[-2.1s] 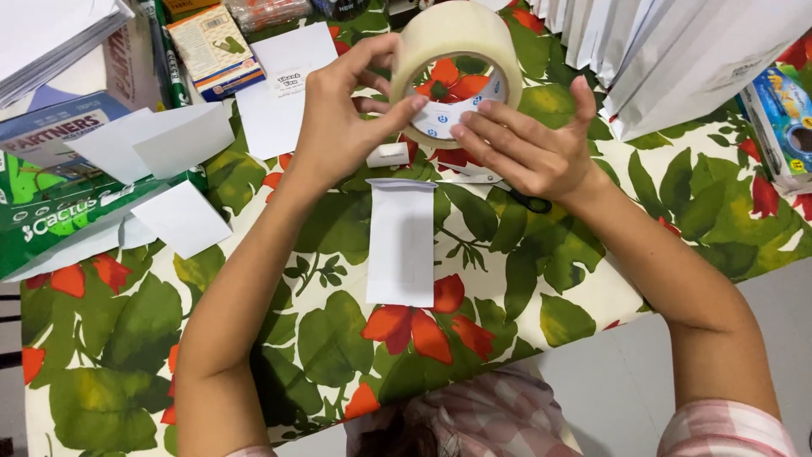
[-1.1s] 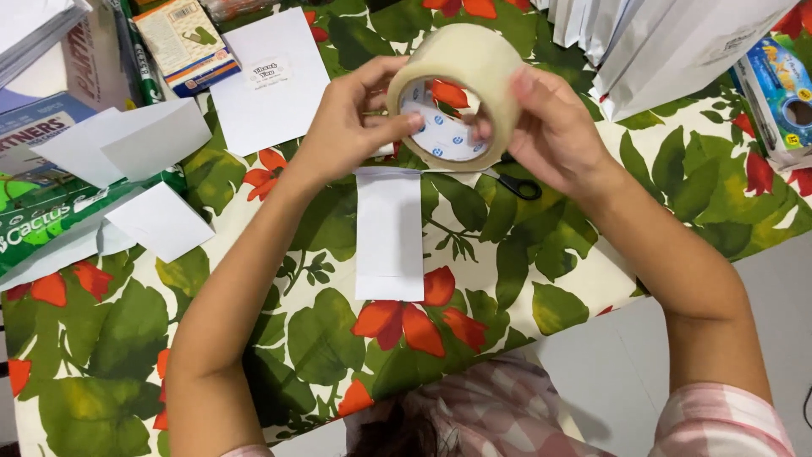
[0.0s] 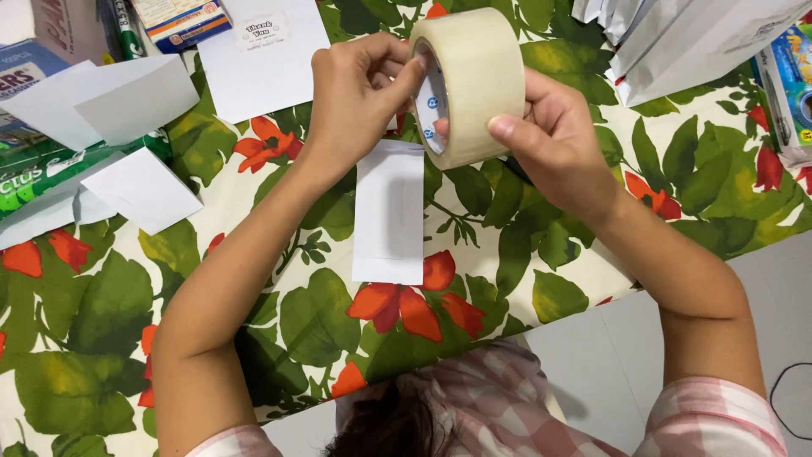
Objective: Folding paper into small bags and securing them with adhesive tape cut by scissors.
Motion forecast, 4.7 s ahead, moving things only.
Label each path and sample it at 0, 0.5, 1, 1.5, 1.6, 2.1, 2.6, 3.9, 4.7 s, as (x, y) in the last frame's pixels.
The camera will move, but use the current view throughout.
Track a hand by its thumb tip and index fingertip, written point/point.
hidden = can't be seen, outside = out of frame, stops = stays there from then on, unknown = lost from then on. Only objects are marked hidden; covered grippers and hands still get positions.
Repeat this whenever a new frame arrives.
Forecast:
roll of clear packing tape: (467, 88) (478, 86) (485, 85) (489, 87) (495, 84) (506, 75) (498, 68) (479, 69) (494, 80)
left hand: (420, 61)/(419, 77) (438, 72)/(420, 103) (445, 81)/(426, 115) (450, 89)/(429, 121) (454, 92)/(439, 123) (465, 104)/(459, 125) (464, 109)/(470, 130) (468, 121)/(468, 141) (450, 132)/(441, 157)
right hand: (490, 124)/(460, 85) (500, 126)/(469, 84) (509, 122)/(476, 72) (512, 139)/(484, 72) (505, 159)/(497, 67) (514, 129)/(493, 88) (552, 110)/(509, 59) (542, 67)/(577, 7) (541, 111)/(553, 79)

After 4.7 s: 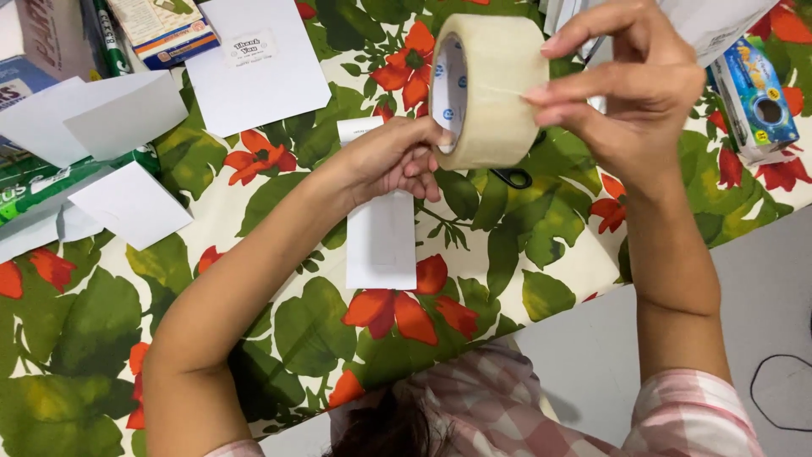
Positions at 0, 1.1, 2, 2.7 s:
roll of clear packing tape: (488, 91) (480, 91) (510, 145) (491, 142)
left hand: (446, 141)/(439, 165) (462, 128)/(462, 102) (473, 152)/(479, 77) (475, 63)/(498, 6)
right hand: (535, 118)/(545, 89) (521, 52)/(540, 61) unknown

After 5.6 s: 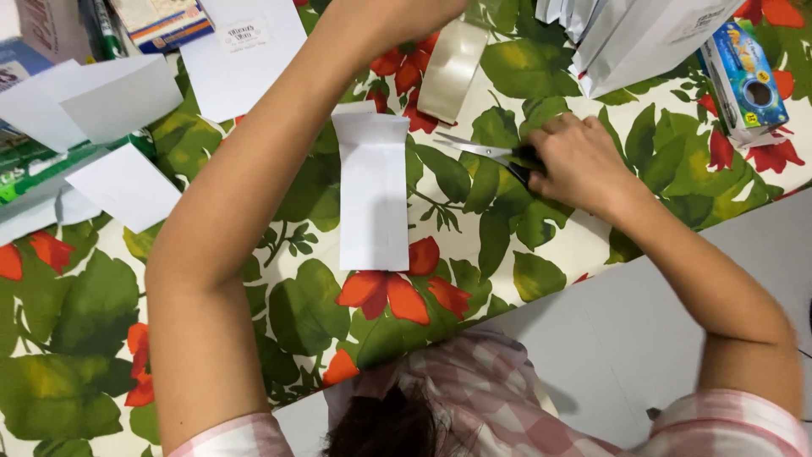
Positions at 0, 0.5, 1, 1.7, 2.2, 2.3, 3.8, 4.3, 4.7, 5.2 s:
roll of clear packing tape: hidden (454, 72) (453, 72) (452, 68) (454, 72) (447, 58) hidden hidden hidden outside
black-handled scissors: (502, 155) (593, 87) (567, 13) (563, 9) (564, 31) (567, 36) (532, 106) (528, 107) (544, 99) (479, 72)
right hand: (533, 178)/(529, 151) (618, 134)/(604, 65) (605, 65)/(578, 5) (602, 46)/(575, 5) (597, 66)/(581, 18) (596, 74)/(581, 28) (533, 146)/(552, 101) (532, 147)/(548, 103) (538, 144)/(554, 95) (498, 140)/(489, 63)

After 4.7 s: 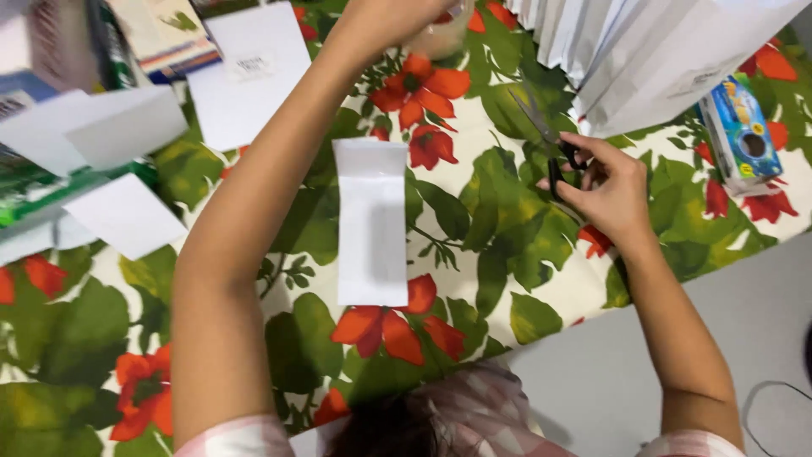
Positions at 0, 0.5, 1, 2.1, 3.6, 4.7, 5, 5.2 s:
black-handled scissors: (552, 140) (469, 123) (410, 110) (430, 116) (433, 76) (404, 114) (394, 116) (394, 116)
right hand: (545, 181)/(561, 135) (507, 179)/(502, 107) (494, 171)/(458, 85) (500, 167)/(470, 100) (498, 75)/(487, 56) (464, 133)/(473, 118) (435, 118)/(432, 112) (448, 97)/(426, 80)

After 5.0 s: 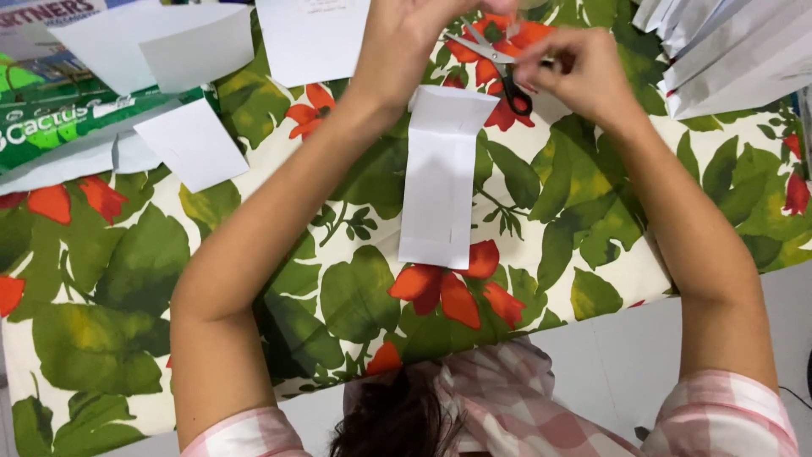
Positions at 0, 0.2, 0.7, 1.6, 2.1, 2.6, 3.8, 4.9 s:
small folded white paper bag: (441, 178) (441, 178) (447, 177) (463, 166) (496, 138) (508, 121) (499, 94) (510, 107)
left hand: outside/(511, 8) outside (460, 122)/outside (419, 185)/(385, 57) (486, 115)/(408, 13) (523, 98)/outside (526, 72)/(475, 10) (539, 110)/outside
right hand: (518, 74)/(516, 66) (571, 41)/(535, 23) (575, 32)/(585, 39) (472, 157)/(514, 28) (495, 135)/(585, 17) (515, 109)/(612, 25) (536, 119)/(550, 120) (530, 125)/(553, 115)

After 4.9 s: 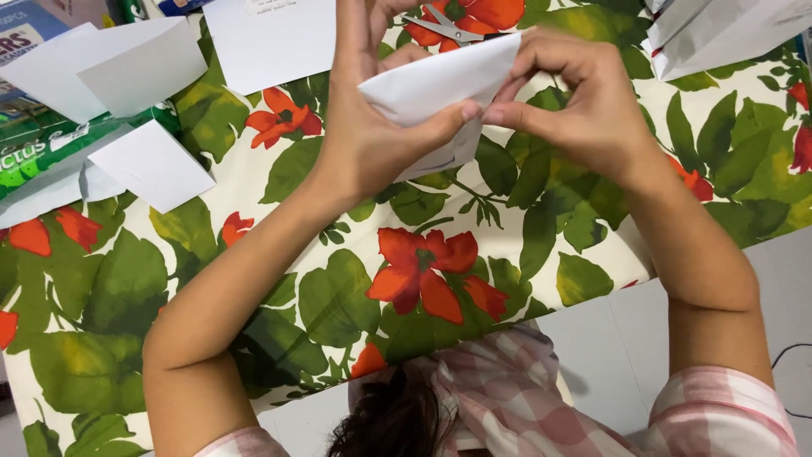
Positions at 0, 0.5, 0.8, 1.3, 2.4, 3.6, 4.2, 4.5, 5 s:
small folded white paper bag: (441, 102) (434, 99) (430, 104) (430, 108) (423, 97) (521, 71) (486, 93) stops
left hand: (476, 100)/outside (464, 84)/outside (458, 89)/outside (461, 94)/outside (453, 79)/outside (413, 57)/outside (429, 126)/(416, 13) (429, 123)/(409, 7) (451, 116)/(410, 14)
right hand: (480, 114)/(503, 100) (481, 120)/(495, 99) (478, 115)/(515, 92) (491, 126)/(508, 54) (477, 105)/(476, 115) (512, 78)/(529, 76) (480, 100)/(494, 85) (476, 103)/(490, 88) (479, 105)/(496, 96)

